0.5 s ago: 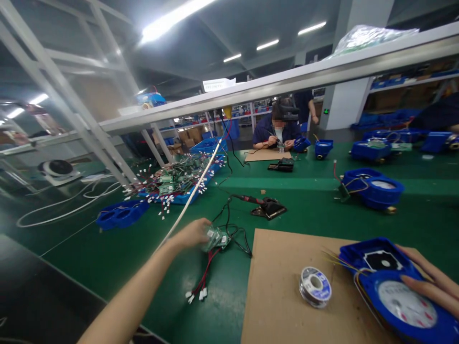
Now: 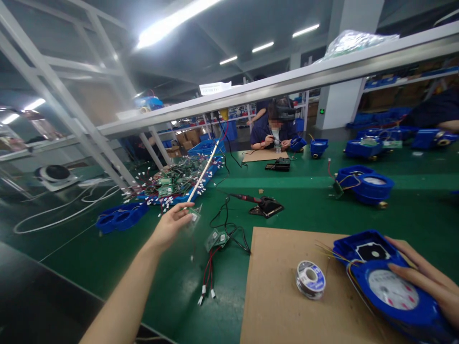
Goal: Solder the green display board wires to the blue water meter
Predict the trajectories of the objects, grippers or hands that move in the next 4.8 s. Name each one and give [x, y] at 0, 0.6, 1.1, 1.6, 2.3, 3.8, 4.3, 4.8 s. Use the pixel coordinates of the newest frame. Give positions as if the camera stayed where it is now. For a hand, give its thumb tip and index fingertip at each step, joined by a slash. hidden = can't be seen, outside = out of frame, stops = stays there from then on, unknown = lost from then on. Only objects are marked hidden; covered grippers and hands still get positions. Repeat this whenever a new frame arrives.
green display board with LCD and red wire: [193, 216] [192, 230] [296, 236] [313, 271] [305, 258] [309, 264] [325, 282] [325, 283]
blue water meter: [386, 282] [383, 280] [383, 281] [387, 283] [394, 289] [419, 303] [406, 296] [406, 296]
left hand: [196, 217]/[197, 208] [199, 223]/[202, 217] [285, 239]/[294, 240] [297, 287]/[312, 288] [354, 261]/[360, 257] [347, 272]/[350, 277] [344, 254]/[345, 261] [344, 253]/[344, 261]
right hand: [393, 260]/[384, 237] [392, 260]/[384, 237] [394, 260]/[385, 238] [403, 263]/[392, 238] [410, 266]/[394, 237] [393, 262]/[403, 267] outside [352, 263]/[351, 271]

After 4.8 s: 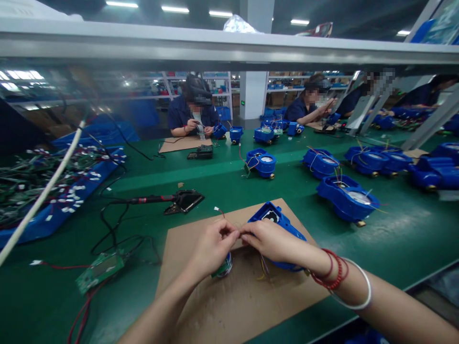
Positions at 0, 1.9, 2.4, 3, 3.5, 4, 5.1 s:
green display board with LCD and red wire: [222, 267] hidden hidden [209, 267] [208, 266] [212, 267] [206, 266]

